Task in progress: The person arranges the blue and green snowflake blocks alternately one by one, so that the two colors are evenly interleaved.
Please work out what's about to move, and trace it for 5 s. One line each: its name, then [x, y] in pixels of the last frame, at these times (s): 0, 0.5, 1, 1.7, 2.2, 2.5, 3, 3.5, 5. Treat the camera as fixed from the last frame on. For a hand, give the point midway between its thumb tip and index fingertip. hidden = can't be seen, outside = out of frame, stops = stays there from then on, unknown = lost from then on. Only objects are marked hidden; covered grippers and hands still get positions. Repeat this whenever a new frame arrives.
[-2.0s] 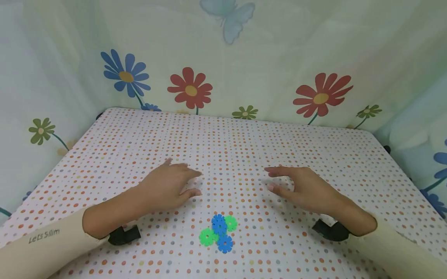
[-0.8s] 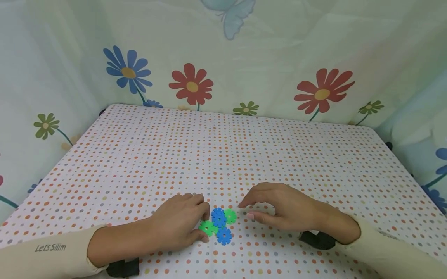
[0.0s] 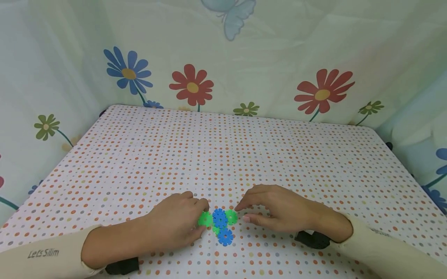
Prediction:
green snowflake block: [205, 219] [199, 212] [199, 210] [199, 209] [198, 206] [198, 198] [196, 164] [187, 139] [179, 144]
blue snowflake block: [219, 215] [219, 215] [219, 215] [220, 221] [221, 213] [223, 210] [227, 209] stops
left hand: [214, 221] [209, 213] [210, 212] [210, 211] [209, 208] [208, 199] [206, 164] [195, 139] [188, 146]
right hand: [249, 215] [246, 214] [232, 220] [229, 225] [230, 215] [232, 212] [235, 210] [238, 210] [238, 212]

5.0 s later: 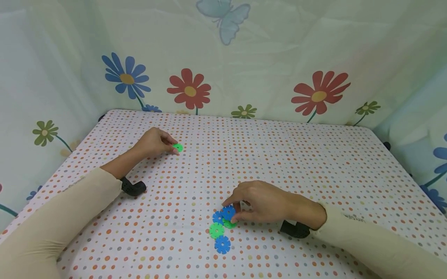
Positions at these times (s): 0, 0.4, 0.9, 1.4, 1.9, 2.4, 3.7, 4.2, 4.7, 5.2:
blue snowflake block: [228, 212] [229, 212] [229, 213] [230, 211] [231, 211] [231, 202] [225, 183] [206, 155] [191, 145] [187, 146]
right hand: [237, 214] [237, 214] [238, 214] [238, 213] [239, 213] [240, 203] [234, 184] [216, 156] [200, 145] [197, 147]

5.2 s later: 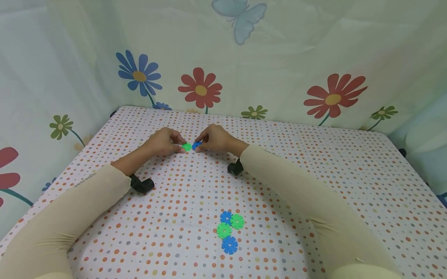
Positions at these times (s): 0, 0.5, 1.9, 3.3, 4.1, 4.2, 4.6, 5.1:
left hand: [195, 147] [195, 147] [194, 146] [206, 146] stops
right hand: [205, 146] [206, 147] [226, 185] [247, 222] [247, 223] [247, 224] stops

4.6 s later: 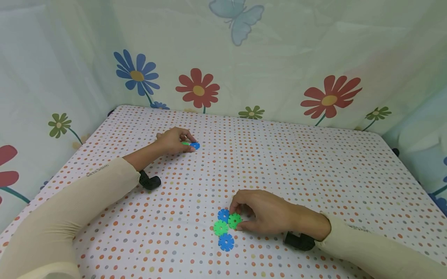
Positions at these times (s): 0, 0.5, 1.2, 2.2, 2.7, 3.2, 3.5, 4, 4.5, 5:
green snowflake block: [235, 221] [232, 222] [233, 221] [218, 160] [212, 149] [206, 146] stops
right hand: [243, 222] [242, 224] [241, 222] [228, 159] [222, 148] [217, 145] stops

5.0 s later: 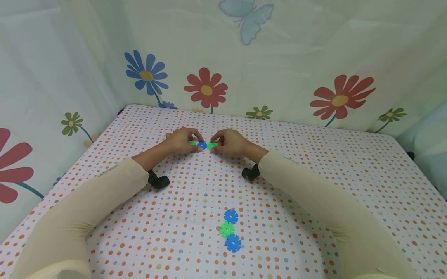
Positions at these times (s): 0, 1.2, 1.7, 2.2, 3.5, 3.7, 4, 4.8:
left hand: [212, 145] [218, 145] [222, 146] stops
right hand: [221, 145] [239, 216] [240, 221] [240, 220] [241, 221] stops

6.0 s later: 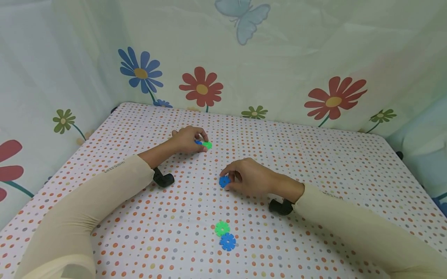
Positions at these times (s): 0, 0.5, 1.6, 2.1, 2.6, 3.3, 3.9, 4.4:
blue snowflake block: [225, 181] [224, 160] [218, 145] stops
right hand: [232, 183] [233, 161] [227, 145] stops

